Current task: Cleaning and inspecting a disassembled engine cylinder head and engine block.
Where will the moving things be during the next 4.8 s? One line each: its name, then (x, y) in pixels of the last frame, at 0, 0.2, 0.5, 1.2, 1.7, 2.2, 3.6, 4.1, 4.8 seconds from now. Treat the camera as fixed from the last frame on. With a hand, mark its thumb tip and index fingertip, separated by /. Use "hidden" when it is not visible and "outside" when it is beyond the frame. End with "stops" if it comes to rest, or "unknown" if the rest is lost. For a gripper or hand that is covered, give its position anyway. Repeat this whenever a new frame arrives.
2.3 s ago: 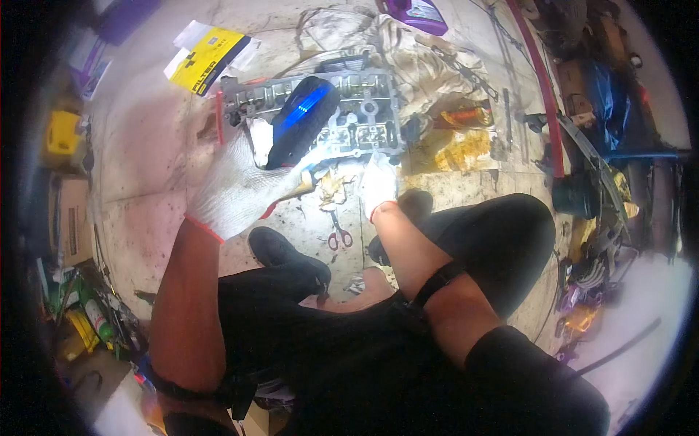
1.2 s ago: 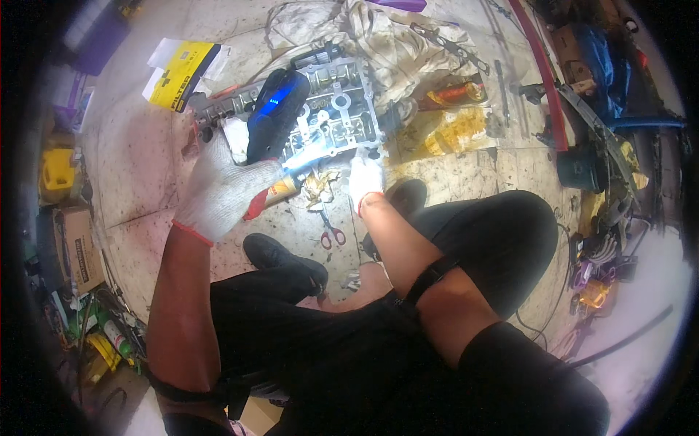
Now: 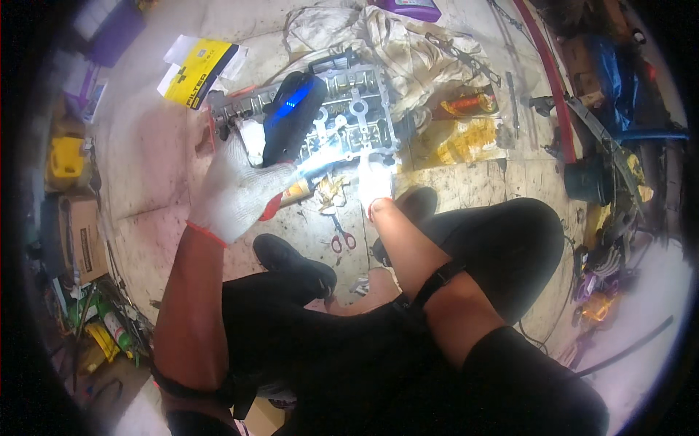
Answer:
black work light with blue indicator: (292, 118) (293, 115) (293, 109) (289, 102) (279, 141) (343, 89) (345, 111) stops
flat metal scraper blade: (365, 159) (351, 164) (326, 179) (322, 156) (402, 96) hidden hidden hidden hidden
left hand: (287, 166)/(281, 143) (288, 163)/(283, 145) (293, 163)/(280, 127) (289, 162)/(275, 143) (285, 192)/(282, 153) (348, 124)/(335, 104) (345, 140)/(341, 118) (355, 133)/(350, 115) (352, 132)/(347, 114)
right hand: (362, 154)/(357, 171) (348, 162)/(350, 177) (326, 181)/(334, 192) (333, 154)/(348, 158) (413, 84)/(414, 90) (389, 87)/(389, 86) (391, 89)/(391, 87) (394, 99)/(391, 100) (396, 101)/(394, 101)

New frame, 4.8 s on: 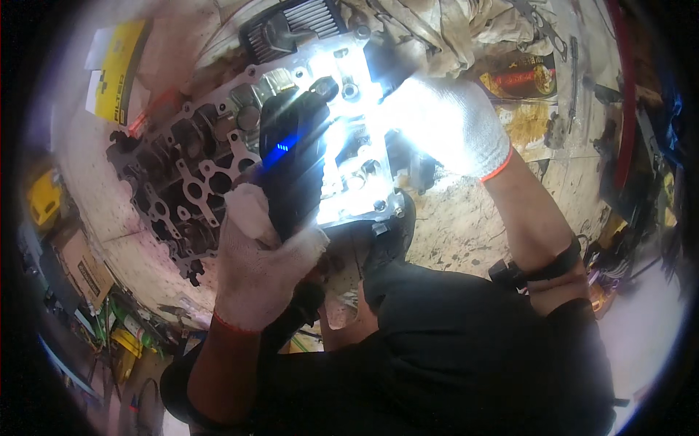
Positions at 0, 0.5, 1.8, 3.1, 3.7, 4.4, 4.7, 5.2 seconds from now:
black work light with blue indicator: (294, 161) (307, 149) (352, 117) (334, 165) stops
left hand: (303, 234)/(293, 180) (301, 219)/(290, 182) (339, 161)/(317, 123) (339, 211)/(329, 198) (348, 209)/(338, 199) (359, 209)/(341, 191) (347, 208)/(334, 194) (343, 206)/(329, 200)
right hand: (401, 117)/(397, 112) (409, 134)/(409, 132) (405, 137)/(405, 130) (405, 140)/(412, 132) (403, 142)/(413, 134) (405, 135)/(414, 129) (402, 137)/(404, 127) (401, 135)/(392, 123)

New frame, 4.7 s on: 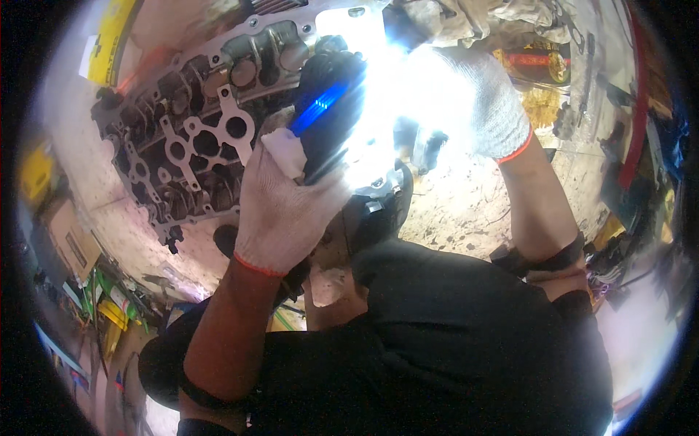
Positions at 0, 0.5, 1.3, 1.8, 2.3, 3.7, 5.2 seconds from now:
right hand: (408, 92)/(410, 82) (407, 90)/(396, 77) (416, 102)/(405, 97) (410, 81)/(396, 75) (415, 87)/(413, 76) (413, 88)/(409, 80) (416, 100)/(410, 95)

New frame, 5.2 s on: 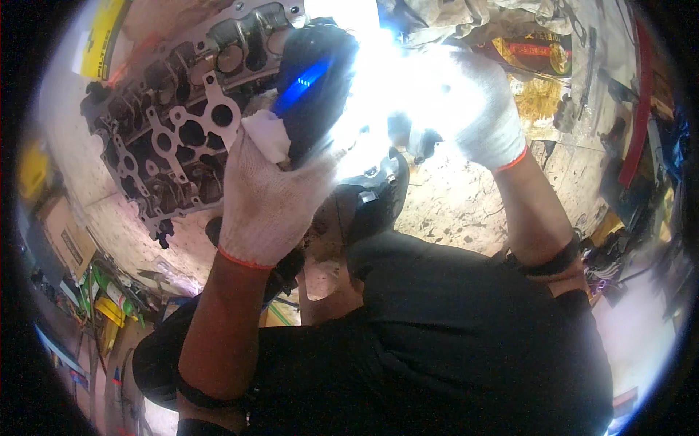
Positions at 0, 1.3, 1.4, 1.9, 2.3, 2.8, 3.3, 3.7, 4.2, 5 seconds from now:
black work light with blue indicator: (313, 93) (315, 93) (314, 95) (253, 106) (348, 152) (340, 145) (334, 139) (234, 109) (218, 219) (80, 258)
flat metal scraper blade: hidden hidden hidden hidden (444, 37) (428, 39) (411, 23) (418, 19) (411, 33) (533, 54)
left hand: (333, 150)/(314, 139) (334, 151)/(318, 128) (334, 153)/(311, 133) (291, 164)/(275, 140) (346, 199)/(306, 138) (328, 191)/(296, 144) (343, 191)/(323, 125) (273, 175)/(249, 153) (225, 272)/(183, 202) (118, 308)/(88, 251)
right hand: (413, 85)/(407, 79) (425, 81)/(416, 74) (426, 77)/(418, 69) (405, 72)/(405, 44) (399, 65)/(426, 39) (409, 64)/(429, 35) (432, 52)/(429, 17) (445, 41)/(449, 25) (454, 65)/(438, 29) (537, 67)/(532, 20)

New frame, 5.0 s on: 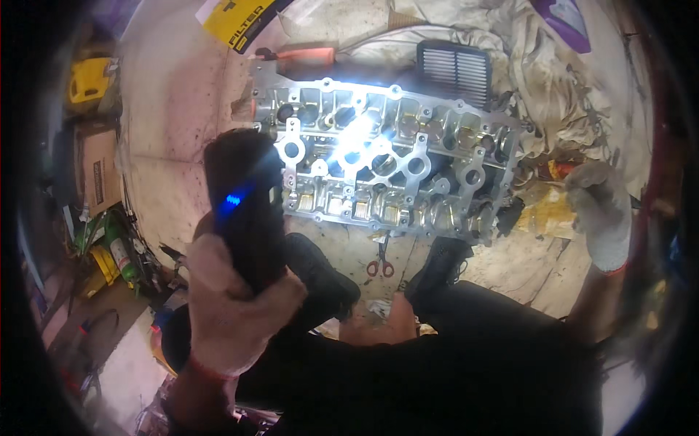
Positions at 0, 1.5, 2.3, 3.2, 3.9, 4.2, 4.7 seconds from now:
black work light with blue indicator: (247, 207) (243, 122) (234, 137) (228, 175) (276, 193) (288, 187) (283, 165)
flat metal scraper blade: (577, 192) (523, 149) (451, 142) (424, 223) (445, 247) (457, 256) (437, 272)
left hand: (284, 275)/(264, 206) (264, 157)/(256, 156) (245, 174)/(236, 178) (241, 218)/(221, 213) (270, 236)/(249, 225) (282, 231)/(260, 219) (281, 210)/(268, 202)
right hand: (577, 197)/(581, 177) (527, 161)/(529, 142) (502, 150)/(491, 112) (484, 243)/(484, 219) (495, 271)/(497, 232) (511, 266)/(521, 225) (498, 276)/(504, 246)

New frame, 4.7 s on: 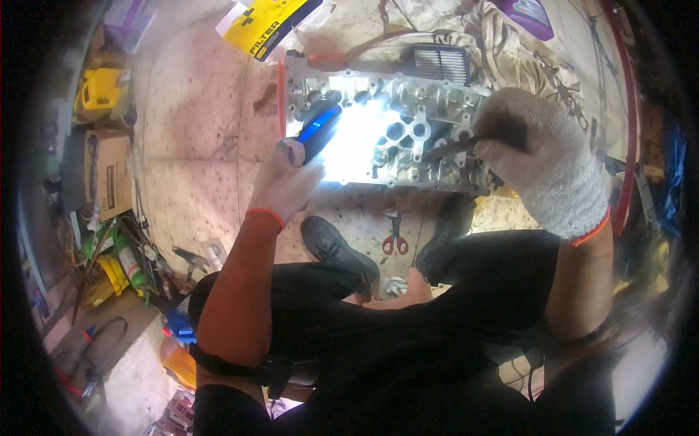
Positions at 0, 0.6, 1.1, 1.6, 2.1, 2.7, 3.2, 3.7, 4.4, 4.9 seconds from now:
black work light with blue indicator: (318, 131) (315, 122) (309, 132) (306, 117) (276, 81) (248, 78) (250, 73) (256, 70) stops
flat metal scraper blade: (450, 150) (436, 121) (415, 124) (428, 125) (447, 117) (437, 103) (449, 86) (460, 20) (468, 22) (470, 8)
left hand: (316, 167)/(303, 163) (314, 157)/(298, 154) (305, 168)/(288, 163) (310, 157)/(298, 146) (299, 114)/(291, 116) (275, 99)/(271, 102) (285, 97)/(280, 97) (265, 95)/(262, 101) (270, 94)/(266, 101) (270, 106)/(275, 100)
right hand: (489, 145)/(486, 123) (469, 120)/(468, 105) (458, 119)/(457, 107) (467, 122)/(468, 108) (483, 116)/(485, 104) (474, 100)/(474, 91) (483, 89)/(486, 83) (497, 23)/(472, 20) (483, 28)/(466, 22) (469, 29)/(460, 31)

